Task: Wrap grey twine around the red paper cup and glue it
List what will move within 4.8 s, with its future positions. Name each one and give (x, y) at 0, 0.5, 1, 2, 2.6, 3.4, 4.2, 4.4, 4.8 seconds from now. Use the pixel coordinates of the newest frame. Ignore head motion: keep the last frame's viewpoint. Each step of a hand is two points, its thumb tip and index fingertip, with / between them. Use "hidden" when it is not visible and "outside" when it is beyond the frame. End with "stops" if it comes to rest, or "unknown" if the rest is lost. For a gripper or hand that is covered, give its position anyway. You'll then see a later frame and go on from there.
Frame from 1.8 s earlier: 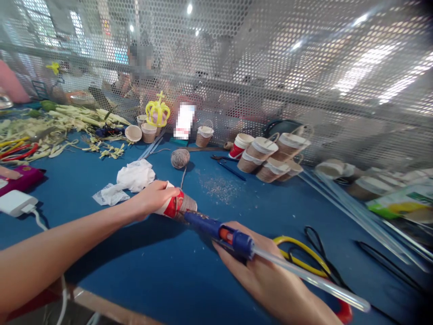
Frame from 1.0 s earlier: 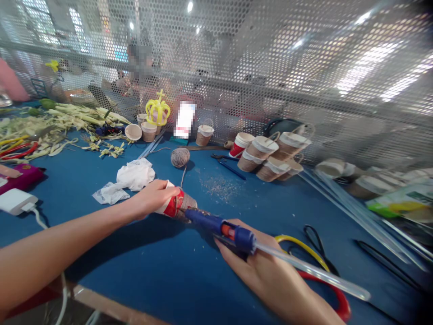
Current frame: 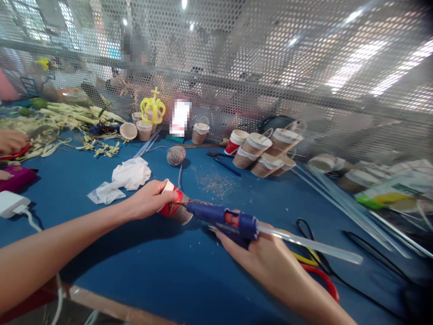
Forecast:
blue hot glue gun: (225, 219) (226, 219) (231, 210) (212, 234) (226, 207) (227, 209) (214, 230) (217, 226) (226, 207)
right hand: (221, 229)/(218, 233) (223, 225)/(217, 230) (220, 220)/(229, 236) (214, 239)/(211, 243) (217, 217)/(228, 233) (217, 223)/(228, 239) (214, 237)/(212, 241) (216, 232)/(215, 236) (217, 216)/(225, 230)

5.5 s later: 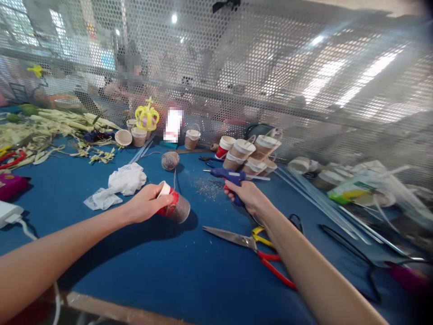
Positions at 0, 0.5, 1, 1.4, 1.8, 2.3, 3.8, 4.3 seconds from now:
red paper cup wrapped in twine: (173, 204) (176, 207) (177, 210) (176, 213) (175, 213) (178, 216) stops
blue hot glue gun: (230, 178) (224, 185) stops
left hand: (175, 197)/(169, 207) (178, 200)/(169, 211) (180, 200)/(177, 203) (179, 203)/(177, 205) (179, 202)/(175, 206) (181, 207)/(179, 211) (180, 212)/(179, 212) (180, 212)/(180, 212)
right hand: (223, 183)/(226, 190) (190, 179)/(191, 192) (189, 177)/(187, 181) (188, 178)/(190, 180) (189, 178)/(192, 181) (187, 178)/(190, 182) (181, 189)/(183, 192) (179, 191)/(181, 194)

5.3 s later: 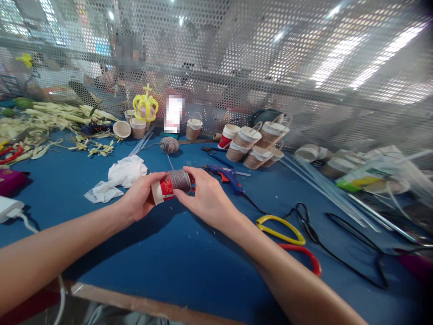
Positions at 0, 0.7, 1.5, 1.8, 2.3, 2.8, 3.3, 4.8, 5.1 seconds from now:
red paper cup wrapped in twine: (170, 185) (171, 186) (170, 185) (171, 182) (181, 198) (183, 200) (179, 197) (176, 196) (176, 196)
blue hot glue gun: (227, 175) (227, 175) (227, 175) (227, 175) (227, 175) (227, 175) (226, 173) (220, 209) (219, 211)
left hand: (166, 174)/(171, 176) (168, 175)/(173, 178) (166, 174)/(171, 175) (170, 174)/(176, 174) (185, 184)/(188, 190) (197, 194)/(191, 202) (181, 181)/(181, 196) (179, 182)/(177, 198) (178, 181)/(175, 199)
right hand: (177, 190)/(182, 169) (179, 189)/(182, 174) (178, 191)/(180, 169) (180, 180)/(186, 163) (193, 212)/(196, 189) (185, 212)/(180, 187) (227, 173)/(229, 170) (216, 216)/(214, 220) (216, 216)/(216, 222)

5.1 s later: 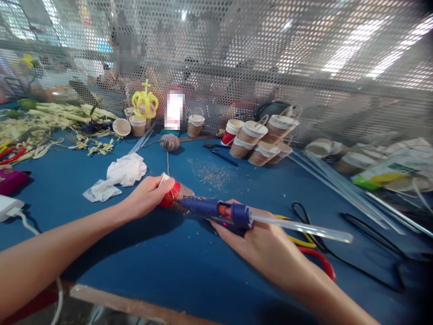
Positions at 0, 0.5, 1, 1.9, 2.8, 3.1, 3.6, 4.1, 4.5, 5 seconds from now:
blue hot glue gun: (219, 210) (224, 208) (228, 203) (230, 195) (220, 212) (228, 199) (225, 190) (230, 159) (219, 166) (224, 172)
left hand: (176, 179)/(174, 198) (177, 181)/(176, 198) (177, 183)/(179, 200) (177, 189)/(179, 203) (177, 182)/(179, 200) (176, 184)/(178, 200) (176, 187)/(171, 206) (176, 187)/(168, 204) (177, 191)/(163, 207) (178, 182)/(176, 198)
right hand: (216, 216)/(216, 222) (217, 218)/(215, 221) (219, 212)/(221, 219) (218, 207)/(245, 232) (216, 219)/(218, 225) (219, 209)/(223, 217) (215, 200)/(237, 223) (223, 168)/(227, 176) (204, 166)/(215, 177) (187, 159)/(182, 163)

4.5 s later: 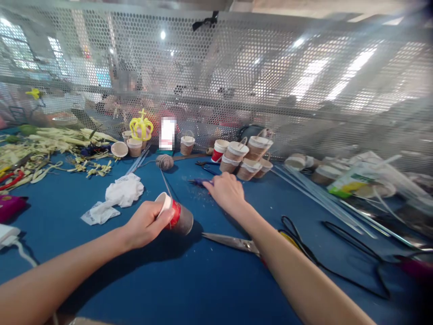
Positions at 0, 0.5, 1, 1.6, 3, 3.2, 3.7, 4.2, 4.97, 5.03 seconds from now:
red paper cup wrapped in twine: (175, 216) (175, 216) (179, 222) (180, 222) (177, 216) (171, 204) (174, 217) (171, 217) (171, 212) (171, 212)
left hand: (173, 209)/(160, 225) (173, 201)/(172, 216) (177, 205)/(179, 220) (176, 208)/(177, 224) (170, 205)/(175, 217) (165, 195)/(174, 198) (174, 198)/(178, 208) (175, 203)/(175, 210) (174, 204)/(175, 214) (174, 204)/(176, 215)
right hand: (196, 183)/(206, 193) (180, 179)/(176, 183) (187, 178)/(184, 181) (185, 182)/(184, 187) (181, 183)/(178, 201) (185, 179)/(179, 194) (181, 229)/(181, 202) (180, 231)/(178, 204) (212, 191)/(214, 191) (212, 189)/(213, 187)

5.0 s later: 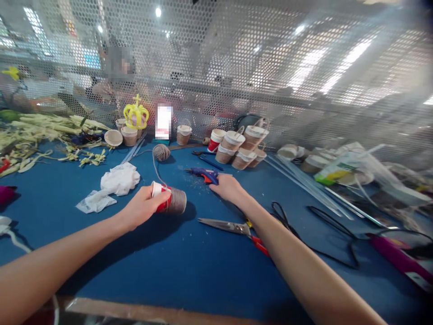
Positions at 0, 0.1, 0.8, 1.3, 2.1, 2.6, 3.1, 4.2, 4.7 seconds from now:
blue hot glue gun: (207, 175) (207, 175) (212, 197) (207, 210) (204, 218) (209, 209) (213, 206) (215, 200) (214, 196)
left hand: (172, 192)/(173, 202) (173, 192)/(174, 202) (166, 193)/(172, 199) (168, 193)/(175, 199) (169, 191)/(171, 199) (172, 196)/(181, 200) (171, 197)/(176, 206) (170, 201)/(171, 209) (169, 201)/(169, 211)
right hand: (208, 180)/(210, 179) (209, 178)/(209, 176) (204, 211)/(213, 221) (204, 218)/(202, 220) (205, 223)/(204, 227) (207, 217)/(206, 221) (209, 215)/(207, 219) (206, 212)/(228, 230) (208, 208)/(229, 227)

